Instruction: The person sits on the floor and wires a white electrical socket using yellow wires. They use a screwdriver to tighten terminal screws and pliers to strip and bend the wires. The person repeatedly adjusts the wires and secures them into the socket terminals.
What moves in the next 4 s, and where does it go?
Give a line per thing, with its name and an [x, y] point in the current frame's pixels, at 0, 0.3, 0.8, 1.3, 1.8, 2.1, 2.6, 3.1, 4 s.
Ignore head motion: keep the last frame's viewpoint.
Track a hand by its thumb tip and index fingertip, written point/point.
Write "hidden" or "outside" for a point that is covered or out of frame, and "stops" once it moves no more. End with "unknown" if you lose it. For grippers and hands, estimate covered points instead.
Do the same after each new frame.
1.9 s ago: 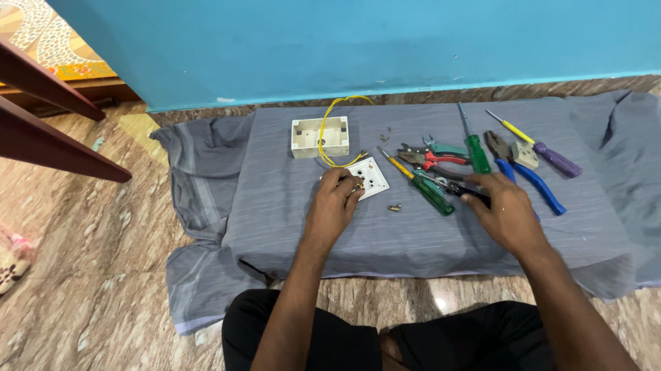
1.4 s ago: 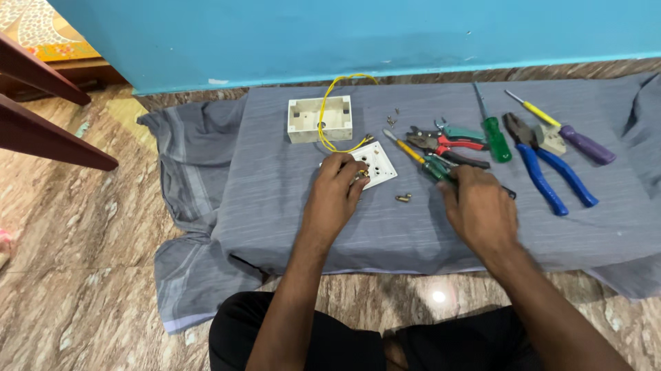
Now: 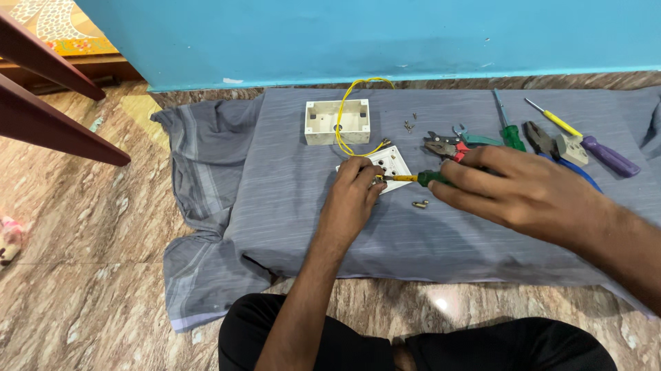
green-handled screwdriver with yellow shaft: [423, 178] [423, 178] [405, 161] [407, 160] [410, 163] [399, 155] [400, 162] [400, 162] [404, 152]
right hand: [477, 191]/[433, 182] [482, 189]/[431, 188] [462, 152]/[405, 157] [425, 156]/[421, 136] [425, 159]/[421, 140] [400, 160]/[398, 141] [412, 169]/[407, 140] [405, 172]/[410, 136] [395, 160]/[419, 122]

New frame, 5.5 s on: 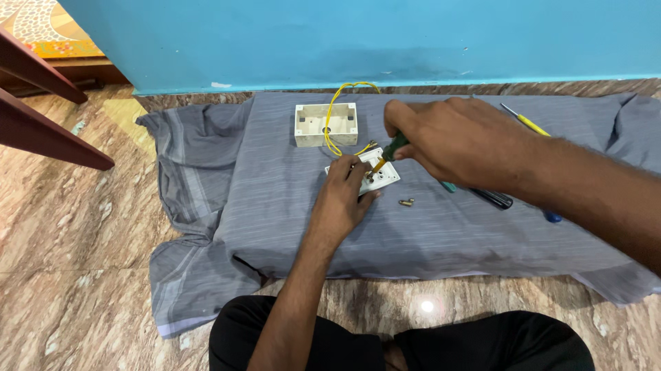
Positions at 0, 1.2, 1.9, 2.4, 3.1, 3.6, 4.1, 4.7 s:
green-handled screwdriver with yellow shaft: [388, 154] [388, 146] [385, 125] [379, 114] [340, 80] [341, 81] [337, 85] [346, 68]
white socket plate: [366, 173] [367, 170] [372, 167] [376, 172] [364, 161] [355, 154] [349, 142] [364, 152]
yellow wires: [327, 126] [327, 126] [327, 126] [334, 124] [333, 120] [337, 120] [355, 97] [339, 123]
left hand: [377, 197]/[369, 166] [382, 191]/[362, 147] [381, 188]/[369, 152] [384, 194]/[372, 160] [358, 170]/[349, 153] [336, 151]/[338, 140] [318, 136]/[330, 126] [356, 163]/[343, 141]
right hand: [392, 159]/[405, 131] [383, 136]/[401, 111] [377, 108]/[388, 90] [361, 82]/[385, 64] [321, 44]/[320, 19] [329, 57]/[324, 40] [325, 66]/[325, 56] [333, 37]/[339, 36]

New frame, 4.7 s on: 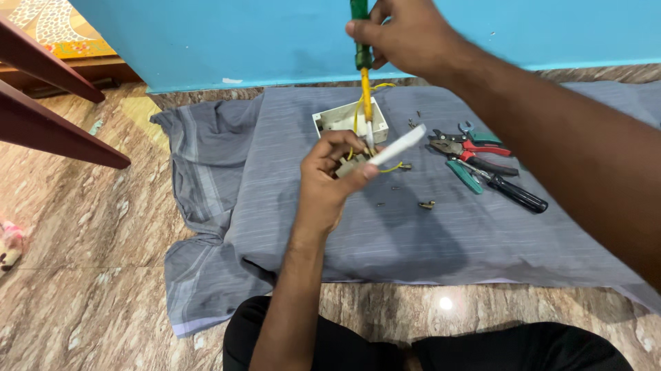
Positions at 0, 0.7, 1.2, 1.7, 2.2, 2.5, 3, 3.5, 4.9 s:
green-handled screwdriver with yellow shaft: [364, 63] [486, 154] [558, 178] [490, 207] [468, 231] [466, 232] [461, 230] [460, 230] [449, 215]
white socket plate: [382, 157] [410, 173] [409, 175] [401, 177] [406, 180] [408, 180] [408, 180] [406, 181] [399, 181]
left hand: [374, 169]/[359, 145] [420, 202]/[407, 183] [420, 204]/[408, 188] [406, 208]/[404, 182] [409, 209]/[399, 185] [408, 209]/[401, 182] [407, 208]/[403, 185] [408, 202]/[408, 187] [404, 203]/[402, 187]
right hand: [349, 29]/[356, 27] [514, 145]/[556, 88] [617, 182]/[634, 172] [526, 231]/[577, 223] [487, 260]/[511, 257] [485, 262]/[506, 260] [479, 261]/[496, 259] [486, 257]/[492, 253] [480, 239]/[470, 223]

